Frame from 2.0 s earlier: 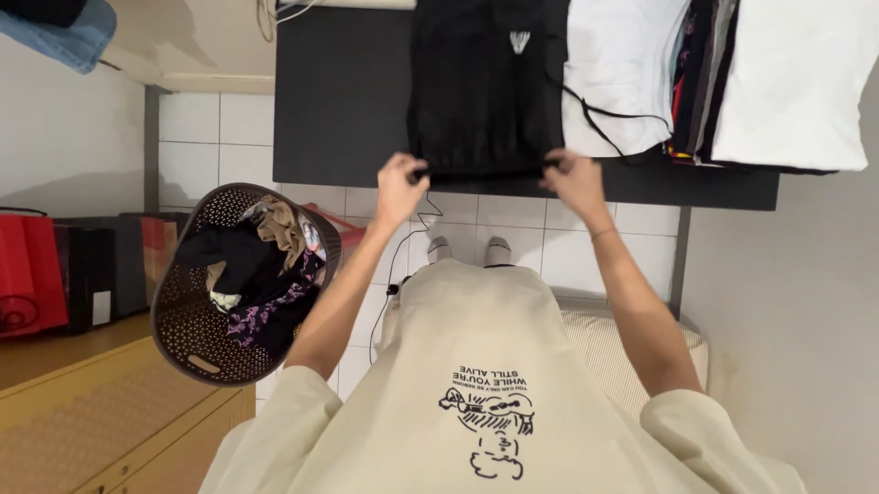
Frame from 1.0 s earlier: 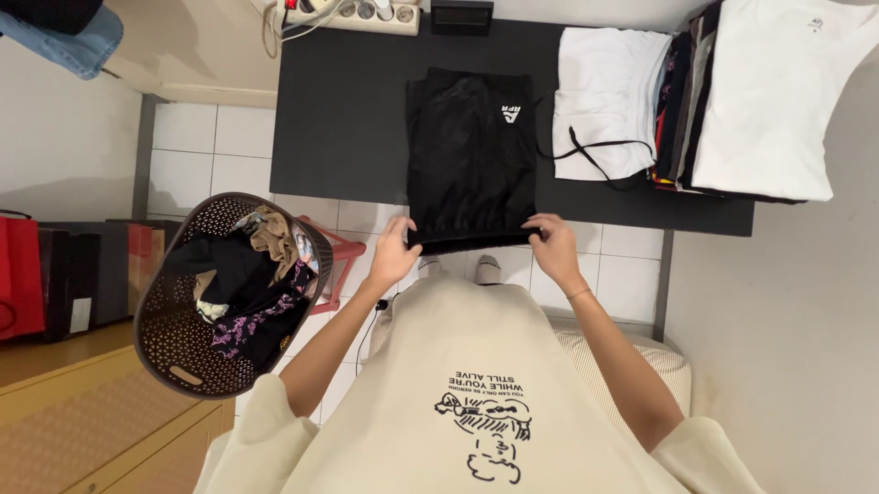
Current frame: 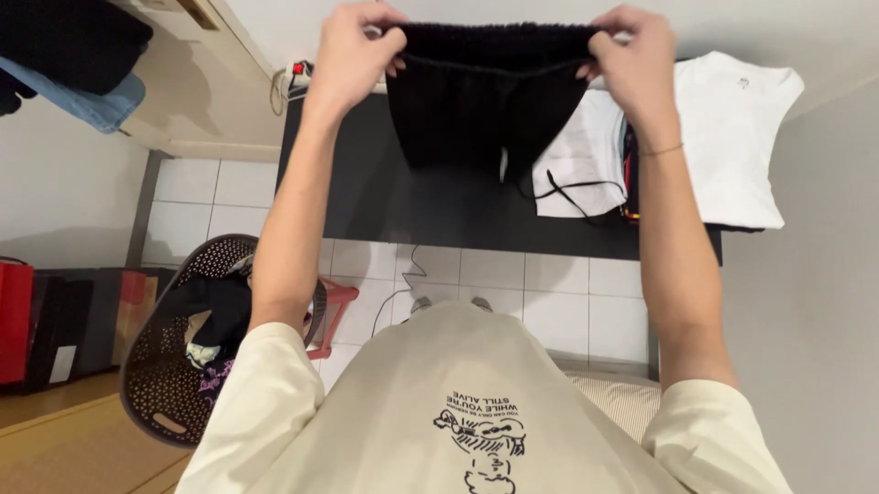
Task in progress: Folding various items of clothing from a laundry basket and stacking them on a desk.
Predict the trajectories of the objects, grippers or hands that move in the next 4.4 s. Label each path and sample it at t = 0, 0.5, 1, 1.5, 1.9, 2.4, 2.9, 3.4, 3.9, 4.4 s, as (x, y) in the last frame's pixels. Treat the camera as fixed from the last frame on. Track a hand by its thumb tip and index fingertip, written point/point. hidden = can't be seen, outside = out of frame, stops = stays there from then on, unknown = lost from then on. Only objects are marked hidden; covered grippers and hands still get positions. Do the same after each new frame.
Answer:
black shorts with white logo: (483, 99) (465, 151) (456, 209) (454, 191) (454, 184) (453, 184) (497, 166) (604, 133) (599, 144) (590, 142)
left hand: (397, 40)/(408, 34) (419, 239)/(419, 225) (402, 295)/(406, 282) (405, 188)/(396, 186) (414, 159)/(398, 145) (419, 181)/(406, 177) (462, 120)/(463, 111) (606, 68)/(612, 55) (574, 136)/(562, 101) (538, 218)/(530, 209)
right hand: (595, 46)/(585, 44) (527, 233)/(520, 218) (517, 287)/(509, 277) (515, 189)/(520, 184) (508, 156)/(515, 149) (487, 180)/(510, 170) (547, 196)/(551, 182) (608, 196)/(617, 185) (595, 196)/(591, 204) (567, 221)/(565, 225)

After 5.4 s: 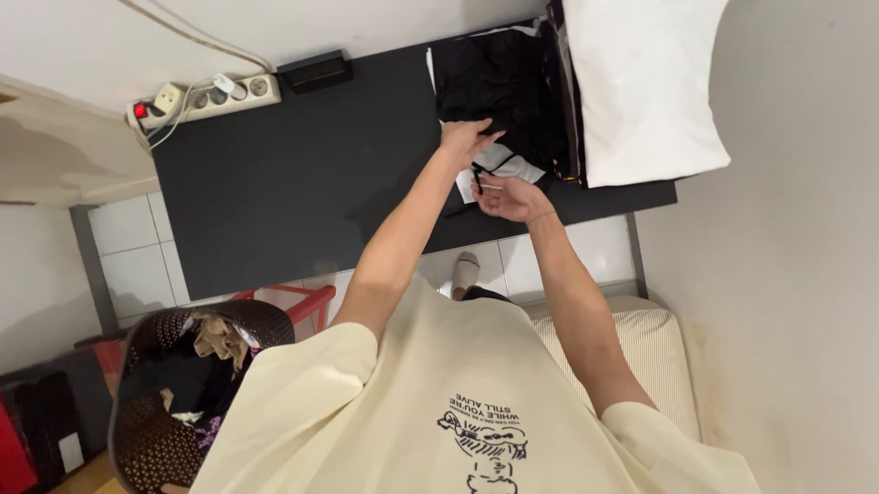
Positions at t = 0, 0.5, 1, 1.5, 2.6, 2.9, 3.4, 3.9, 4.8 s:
black shorts with white logo: (494, 93) (490, 95) (487, 203) stops
black and pink Barbie print shorts: (209, 428) (209, 428) (209, 428) (209, 428) (209, 428) (209, 428) (209, 428) outside outside
left hand: (487, 117)/(489, 123) (477, 146)/(479, 148) (481, 195)/(470, 169) (385, 226)/(349, 200) (222, 469)/(197, 480) (234, 493)/outside (254, 490)/(242, 481) outside outside
right hand: (488, 172)/(481, 180) (519, 174)/(516, 167) (488, 180)/(495, 145) (421, 216)/(436, 174) (235, 428)/(209, 400) (237, 439)/(202, 425) (260, 478)/(247, 471) (184, 485)/(182, 483) (24, 462)/(33, 459)

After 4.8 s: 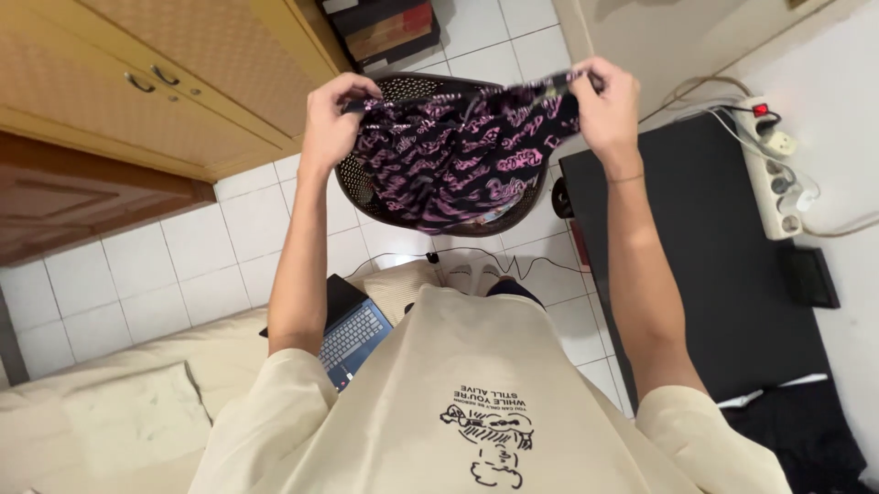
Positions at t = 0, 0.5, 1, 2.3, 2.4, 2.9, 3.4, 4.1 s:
black and pink Barbie print shorts: (460, 148) (617, 107) outside (790, 234) (809, 245) (759, 254) (724, 240) (688, 212)
left hand: (359, 106)/(372, 92) (581, 29)/(607, 24) unknown
right hand: (579, 75)/(573, 78) (834, 137)/(822, 133) outside (844, 359)/(835, 340) outside outside (757, 293)/(785, 299) (762, 282)/(759, 280)

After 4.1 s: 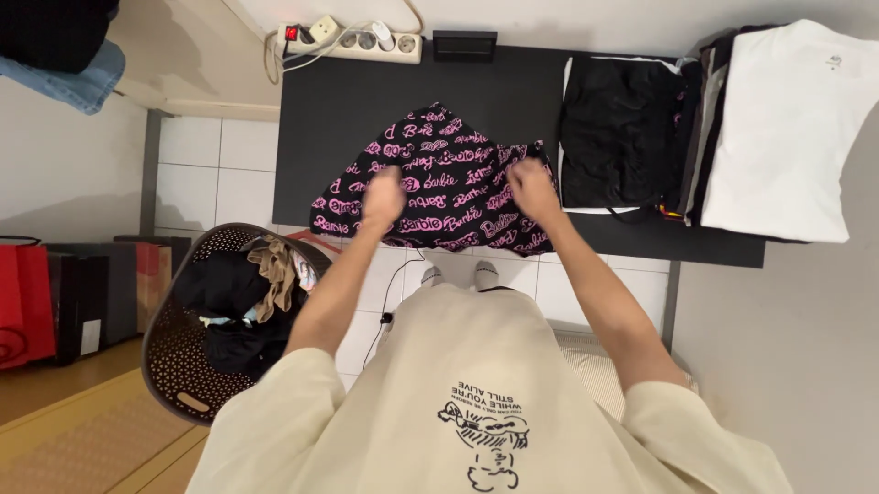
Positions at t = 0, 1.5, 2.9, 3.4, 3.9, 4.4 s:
black and pink Barbie print shorts: (442, 185) (474, 158) (501, 71) (484, 147) (476, 201) (471, 221)
left hand: (396, 185)/(396, 177) (361, 91)/(362, 82) outside (411, 211)/(413, 197) (406, 272)/(409, 259) (408, 295)/(409, 277)
right hand: (509, 180)/(508, 179) (612, 87)/(613, 96) outside/(662, 1) (565, 200)/(561, 202) (539, 281)/(536, 275) (534, 301)/(532, 292)

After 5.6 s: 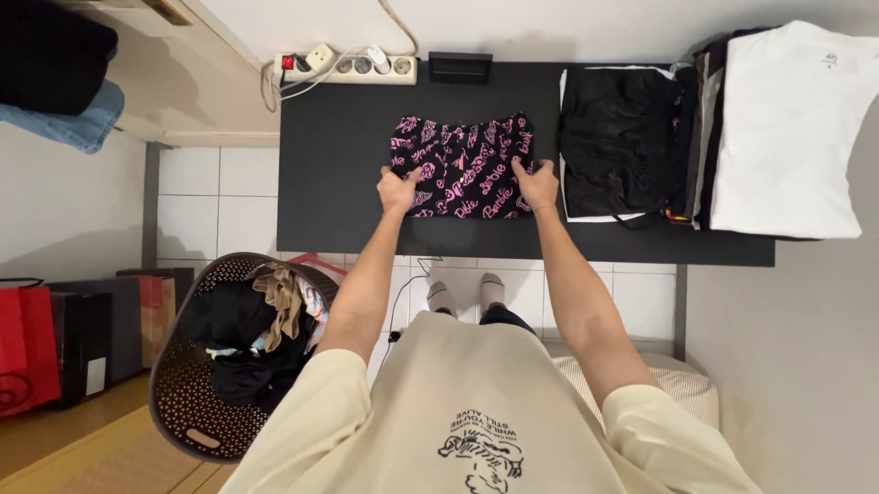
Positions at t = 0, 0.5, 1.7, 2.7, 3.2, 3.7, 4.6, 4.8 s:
black and pink Barbie print shorts: (461, 167) (475, 217) (679, 141) (582, 300) stops
black shorts with teal number 13: (258, 377) (258, 377) (258, 377) (258, 377) (258, 377) (258, 377) (258, 377) (295, 453)
left hand: (420, 171)/(390, 166) (428, 208)/(411, 208) (660, 132)/(662, 84) (406, 320)/(360, 292) (342, 378)/(297, 369) (313, 446)/(276, 447) (262, 484)/(250, 460) (260, 479)/(257, 460)
right hand: (511, 162)/(543, 159) (518, 219)/(526, 224) (675, 209)/(702, 208) outside outside outside (295, 491)/(280, 480) outside/(271, 473)

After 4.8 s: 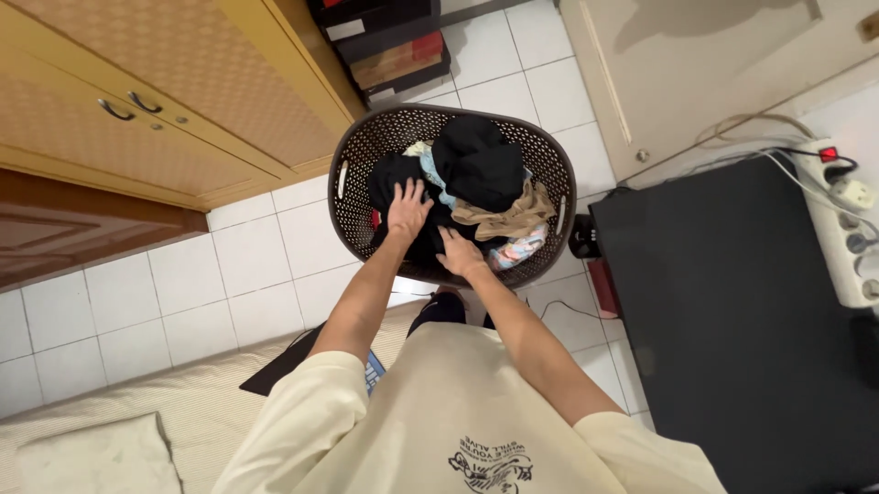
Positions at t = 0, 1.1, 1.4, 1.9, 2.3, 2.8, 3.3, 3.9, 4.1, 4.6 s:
black shorts with teal number 13: (412, 209) (462, 187) (503, 179) (699, 150) (871, 303) (830, 301) (764, 258) (722, 240) (716, 239) (722, 255)
left hand: (422, 211)/(432, 196) (404, 186)/(410, 168) (448, 189)/(457, 154) (741, 182)/(756, 145) outside outside (750, 272)/(767, 253) (824, 263)/(789, 253) (816, 271)/(779, 262) (789, 296)/(795, 278)
right hand: (439, 257)/(441, 223) (504, 193)/(503, 177) (632, 159)/(633, 151) outside outside outside (787, 322)/(823, 309) (807, 307)/(810, 300) (823, 291)/(843, 285) (810, 317)/(819, 318)

